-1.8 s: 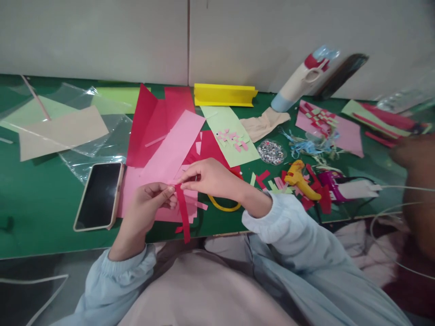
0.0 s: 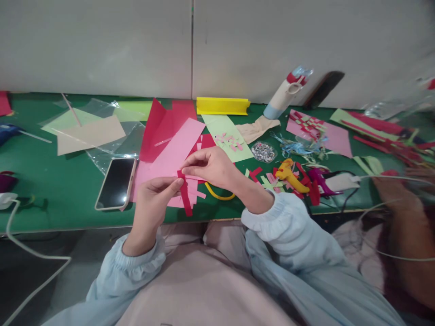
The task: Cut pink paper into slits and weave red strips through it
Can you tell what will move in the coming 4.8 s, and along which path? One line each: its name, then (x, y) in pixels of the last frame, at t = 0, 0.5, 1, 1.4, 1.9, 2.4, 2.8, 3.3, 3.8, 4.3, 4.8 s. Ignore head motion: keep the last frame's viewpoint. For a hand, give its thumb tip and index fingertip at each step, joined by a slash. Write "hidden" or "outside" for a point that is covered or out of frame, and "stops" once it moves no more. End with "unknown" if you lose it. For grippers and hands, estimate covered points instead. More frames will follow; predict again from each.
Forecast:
woven pink and red paper strips: (184, 185) (183, 185) (177, 189) (171, 196) (162, 206) (158, 214) (154, 219) (150, 218) (150, 217) (152, 215) (156, 212)
red paper strip: hidden hidden hidden hidden hidden hidden (207, 165) (207, 165) (207, 165) (207, 165) (196, 165)
left hand: (183, 179)/(181, 180) (183, 179)/(179, 181) (179, 180)/(172, 185) (170, 186)/(164, 190) (164, 200)/(161, 202) (158, 211)/(157, 213) (154, 216)/(154, 220) (149, 213)/(148, 216) (149, 212)/(149, 215) (152, 211)/(151, 214) (156, 207)/(155, 211)
right hand: (180, 172)/(180, 171) (180, 173)/(179, 171) (182, 181)/(180, 175) (195, 180)/(196, 182) (210, 181)/(211, 184) (193, 180)/(193, 182) (174, 186)/(176, 182) (175, 187)/(173, 183) (168, 189)/(169, 188) (202, 166)/(201, 164) (198, 164)/(198, 161)

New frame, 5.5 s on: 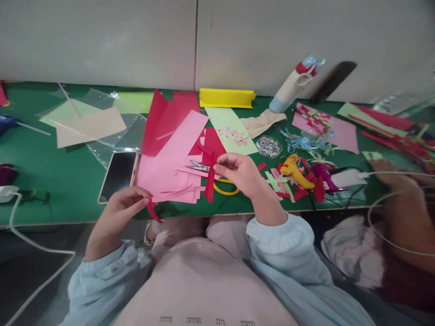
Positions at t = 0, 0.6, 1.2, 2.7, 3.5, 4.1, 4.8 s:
woven pink and red paper strips: (152, 204) (176, 211) (180, 207) (149, 204) (177, 194) (179, 186) (182, 188)
red paper strip: (211, 179) (187, 184) (182, 187) (206, 182) (188, 188) (194, 191) (188, 195)
left hand: (151, 198)/(149, 200) (174, 207)/(172, 210) (178, 200)/(176, 201) (144, 199)/(143, 200) (174, 193)/(172, 193) (177, 183)/(175, 184) (177, 181)/(175, 183)
right hand: (211, 167)/(215, 166) (185, 187)/(190, 177) (183, 184)/(191, 179) (211, 176)/(210, 173) (188, 185)/(189, 186) (184, 181)/(190, 173) (183, 178)/(187, 183)

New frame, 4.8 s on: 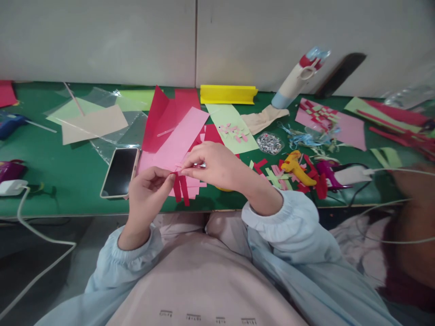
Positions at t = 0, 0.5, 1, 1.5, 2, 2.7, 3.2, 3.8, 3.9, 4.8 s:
woven pink and red paper strips: (179, 182) (182, 199) (176, 201) (175, 199) (173, 199) (173, 199) (175, 202) (176, 200) (176, 200) (172, 195)
red paper strip: (184, 189) (184, 213) (176, 216) (175, 213) (174, 212) (173, 213) (173, 215) (175, 213) stops
red paper strip: hidden hidden (210, 153) (214, 158) (226, 157) (233, 169) (219, 165) (215, 164) (215, 164) (211, 135)
left hand: (174, 175)/(173, 178) (186, 190)/(180, 192) (181, 190)/(175, 194) (179, 188)/(173, 191) (177, 186)/(173, 190) (177, 190)/(172, 194) (181, 191)/(174, 196) (180, 190)/(174, 194) (180, 189)/(174, 194) (175, 184)/(171, 187)
right hand: (180, 172)/(184, 177) (196, 188)/(197, 192) (212, 155)/(212, 157) (203, 149)/(205, 151) (219, 143)/(226, 150) (222, 159)/(228, 160) (217, 167)/(214, 164) (209, 159)/(209, 160) (208, 158)/(209, 158) (210, 115)/(214, 116)

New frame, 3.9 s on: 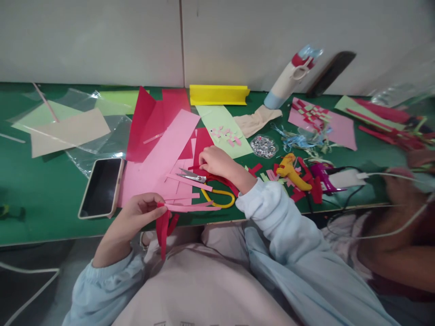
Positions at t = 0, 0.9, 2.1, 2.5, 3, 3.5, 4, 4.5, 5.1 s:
woven pink and red paper strips: (164, 220) (161, 213) (163, 209) (165, 221) (169, 240) (192, 240) (197, 227) (182, 217) (167, 219)
red paper strip: (164, 236) (162, 233) (164, 228) (165, 237) (164, 255) (181, 264) (204, 252) (185, 227) (171, 228)
red paper strip: (207, 172) (201, 145) (233, 181) (214, 203) (211, 206) (199, 191) (193, 188) (175, 194) (206, 194)
left hand: (169, 207)/(163, 211) (163, 201)/(159, 204) (166, 197)/(162, 201) (167, 211)/(163, 214) (170, 236)/(168, 234) (193, 240)/(193, 240) (197, 221)/(193, 221) (177, 210)/(174, 210) (163, 215)/(164, 215)
right hand: (200, 165)/(201, 165) (199, 123)/(204, 123) (207, 168)/(211, 168) (193, 195)/(196, 184) (197, 182)/(205, 176) (191, 163)/(202, 164) (190, 160)/(198, 161) (191, 182)/(194, 176) (209, 172)/(213, 166)

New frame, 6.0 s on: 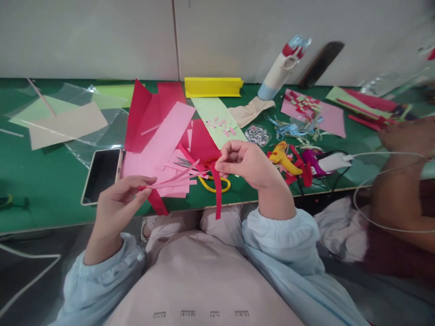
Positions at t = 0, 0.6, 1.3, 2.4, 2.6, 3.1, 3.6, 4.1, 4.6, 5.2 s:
woven pink and red paper strips: (156, 194) (162, 184) (172, 190) (175, 190) (175, 192) (178, 197) (177, 201) (175, 201) (177, 201) (178, 198)
red paper strip: (160, 203) (165, 191) (175, 196) (177, 196) (178, 197) (180, 202) (178, 206) (177, 209) (179, 209) (181, 208)
red paper strip: (218, 190) (186, 196) (181, 195) (183, 193) (183, 196) (186, 201) (185, 207) (182, 205) (185, 202) (186, 201)
left hand: (152, 189)/(152, 185) (159, 183)/(156, 182) (167, 179)/(162, 182) (172, 178)/(164, 183) (172, 179)/(166, 185) (175, 182)/(169, 191) (178, 189)/(175, 192) (178, 190)/(175, 196) (179, 189)/(178, 193) (177, 186)/(177, 194)
right hand: (213, 168)/(226, 161) (177, 173)/(194, 164) (174, 175)/(183, 168) (179, 185)/(188, 179) (179, 173)/(179, 170) (179, 176)/(181, 180) (178, 185)/(182, 187) (180, 184)/(182, 186) (181, 181)/(182, 183) (180, 176)/(184, 179)

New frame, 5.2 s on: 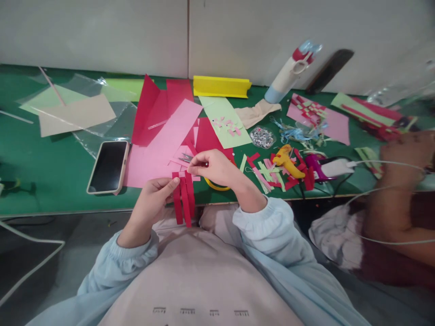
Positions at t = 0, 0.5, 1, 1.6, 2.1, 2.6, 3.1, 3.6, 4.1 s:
woven pink and red paper strips: (183, 192) (181, 192) (182, 191) (181, 192) (181, 208) (163, 222) (152, 223) (155, 220) (163, 197)
red paper strip: (186, 201) (184, 200) (185, 197) (183, 198) (185, 213) (165, 228) (155, 230) (157, 226) (169, 205)
red paper strip: (190, 195) (189, 195) (189, 194) (188, 196) (189, 213) (168, 227) (158, 228) (161, 225) (173, 203)
pink paper strip: hidden hidden hidden hidden (183, 165) (183, 165) (183, 165) (182, 170) (195, 170)
left hand: (184, 179)/(182, 188) (186, 179)/(183, 185) (183, 178)/(182, 183) (182, 177)/(179, 182) (179, 198)/(180, 199) (160, 219)/(161, 222) (147, 219)/(147, 224) (151, 215)/(151, 221) (158, 189)/(155, 193)
right hand: (186, 170)/(189, 174) (186, 172)/(188, 175) (186, 173)/(188, 176) (184, 175)/(187, 178) (180, 195)/(181, 196) (182, 177)/(182, 178) (179, 183)/(179, 178) (183, 171)/(185, 174) (197, 157)/(198, 161)

